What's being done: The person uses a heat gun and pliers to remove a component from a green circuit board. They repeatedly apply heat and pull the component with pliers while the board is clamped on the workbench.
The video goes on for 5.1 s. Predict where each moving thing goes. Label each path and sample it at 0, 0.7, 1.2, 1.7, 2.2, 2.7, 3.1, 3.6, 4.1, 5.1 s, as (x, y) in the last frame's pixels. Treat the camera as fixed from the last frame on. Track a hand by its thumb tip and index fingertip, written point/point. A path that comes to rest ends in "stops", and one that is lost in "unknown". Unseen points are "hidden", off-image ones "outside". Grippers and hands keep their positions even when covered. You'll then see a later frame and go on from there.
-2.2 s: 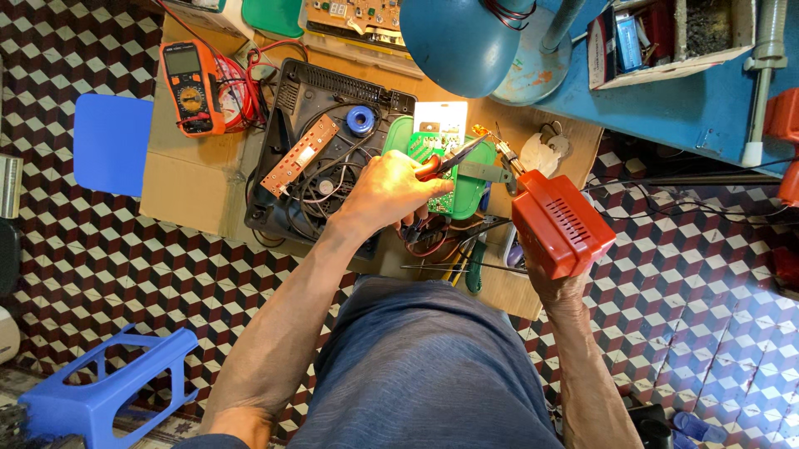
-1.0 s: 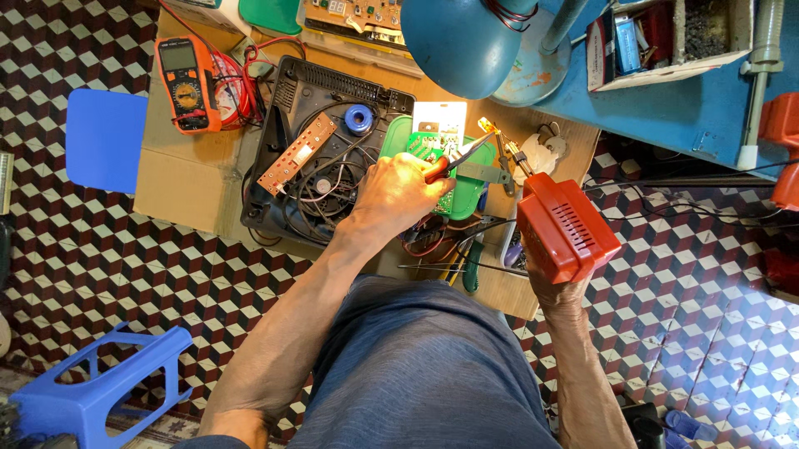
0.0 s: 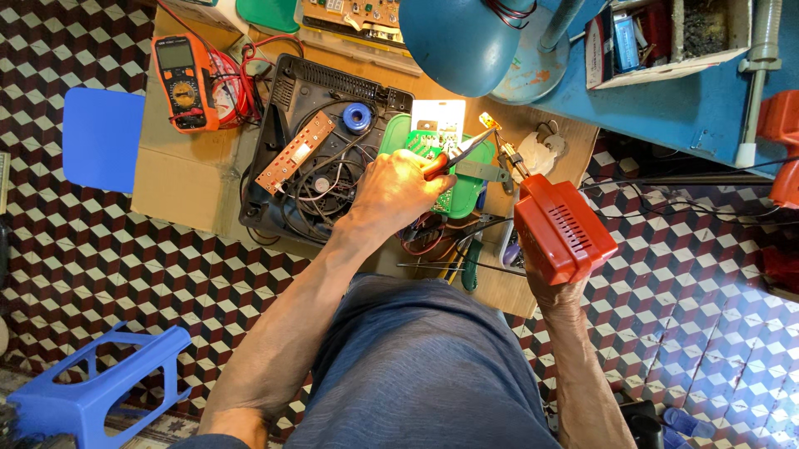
red soldering gun: (562, 227) (565, 225) (568, 226) (601, 208) (589, 192) (581, 188) (583, 186) (587, 188) stops
red-handled needle-nose pliers: (449, 162) (446, 162) (447, 164) (435, 153) (420, 153) (421, 154) stops
small orange electronic component: (487, 121) (485, 121) (486, 122) (478, 109) (465, 107) (463, 110) (467, 111) stops
left hand: (453, 180)/(443, 179) (450, 181)/(445, 178) (449, 182)/(443, 183) (436, 170)/(420, 176) (420, 169)/(411, 158) (425, 170)/(412, 173) (426, 168)/(416, 175) stops
right hand: (524, 237)/(536, 222) (525, 237)/(537, 222) (528, 239)/(538, 223) (544, 215)/(552, 200) (534, 206)/(532, 195) (529, 202)/(526, 193) (529, 201)/(527, 193) (535, 203)/(532, 193) stops

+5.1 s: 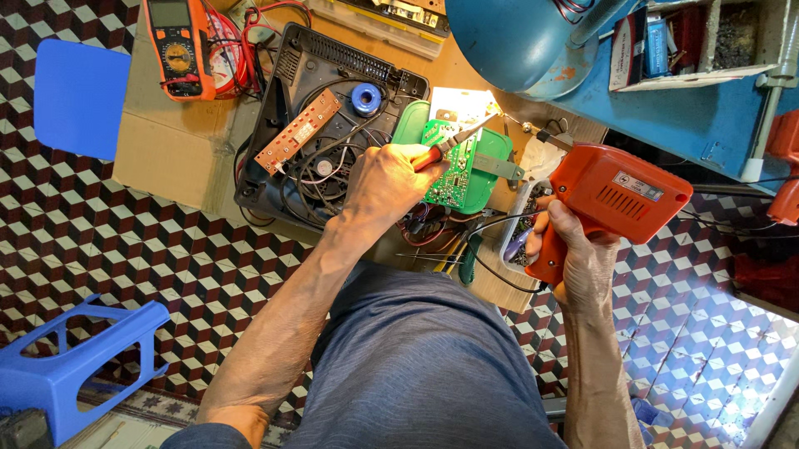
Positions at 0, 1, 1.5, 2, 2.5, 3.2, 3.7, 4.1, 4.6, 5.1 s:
red soldering gun: (607, 198) (606, 197) (604, 201) (615, 199) (616, 209) (624, 183) (622, 171) (631, 164) (634, 159) (640, 160)
small orange electronic component: (492, 107) (493, 110) (492, 110) (495, 112) (497, 112) (499, 124) (493, 128) (500, 124) (507, 124) (508, 124)
left hand: (448, 165)/(436, 168) (447, 166)/(437, 169) (450, 166)/(438, 167) (451, 171)/(444, 168) (450, 171)/(443, 171) (442, 176)/(436, 168) (435, 172)/(425, 165) (433, 161)/(417, 154) (439, 162)/(423, 149) (438, 163)/(428, 150)
right hand: (554, 207)/(548, 199) (552, 206)/(547, 198) (550, 210)/(546, 200) (558, 210)/(558, 195) (560, 216)/(558, 201) (574, 203)/(564, 198) (577, 197)/(569, 194) (584, 189)/(574, 193) (586, 184)/(578, 185) (590, 187)/(582, 186)

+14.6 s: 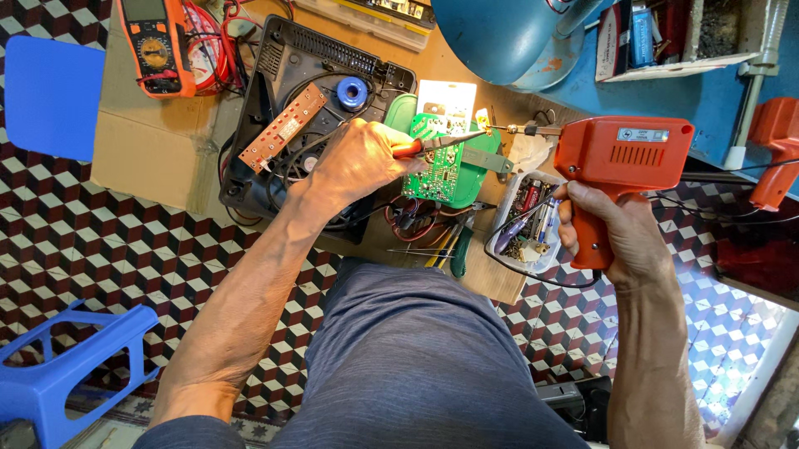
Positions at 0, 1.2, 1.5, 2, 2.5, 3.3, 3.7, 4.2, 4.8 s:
red soldering gun: (615, 162) (622, 157) (623, 158) (595, 175) (632, 182) (630, 203) (630, 200) (605, 186) (615, 189)
red-handled needle-nose pliers: (428, 145) (433, 147) (434, 147) (445, 146) (448, 142) (420, 148) (415, 156) (422, 156) (424, 152)
small orange electronic component: (483, 120) (488, 123) (487, 125) (493, 124) (501, 116) (482, 113) (474, 114) (480, 115) (482, 111)
left hand: (426, 167)/(403, 159) (428, 167)/(410, 159) (426, 164)/(410, 159) (438, 153)/(416, 154) (437, 150)/(415, 152) (422, 162)/(411, 149) (422, 172)/(403, 171) (426, 174)/(408, 173) (427, 166)/(412, 159)
right hand: (573, 188)/(564, 191) (573, 185)/(567, 184) (571, 188)/(570, 181) (558, 202)/(575, 170) (565, 205)/(575, 194) (560, 220)/(572, 208) (561, 216)/(569, 195) (544, 206)/(550, 192) (551, 209)/(555, 196)

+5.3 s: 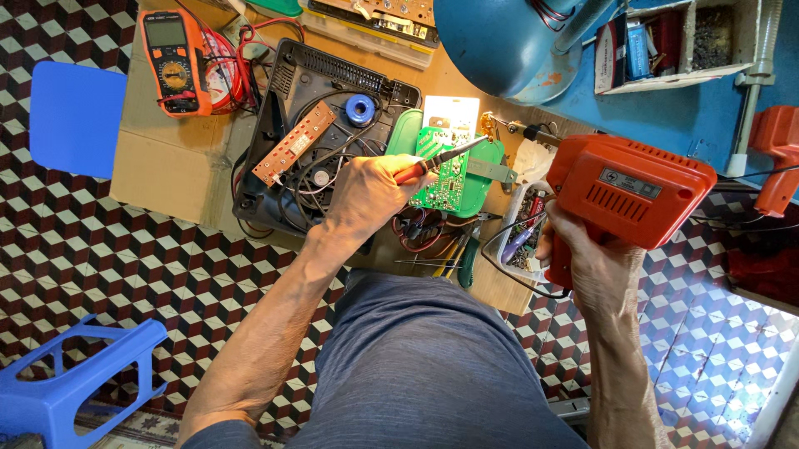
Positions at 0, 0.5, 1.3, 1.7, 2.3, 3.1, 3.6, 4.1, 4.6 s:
red soldering gun: (619, 195) (613, 198) (666, 271) (768, 401) outside (761, 307) (655, 243) (621, 199) (618, 187)
red-handled needle-nose pliers: (428, 165) (434, 162) (489, 189) (608, 241) (630, 277) (532, 192) (422, 146) (423, 154) (428, 160)
small orange electronic component: (487, 123) (492, 126) (557, 167) (692, 246) (675, 289) (605, 143) (474, 84) (474, 109) (479, 113)
left hand: (433, 180)/(418, 172) (426, 179)/(421, 159) (478, 198)/(472, 183) (590, 249)/(598, 227) (616, 287)/(602, 280) (524, 201)/(527, 183) (428, 156)/(413, 146) (430, 171)/(418, 168) (437, 175)/(422, 174)
right hand: (556, 214)/(560, 200) (548, 218)/(561, 204) (599, 271)/(607, 260) (687, 367)/(696, 360) outside (692, 294)/(698, 280) (597, 244)/(600, 234) (572, 208)/(567, 190) (567, 199)/(563, 181)

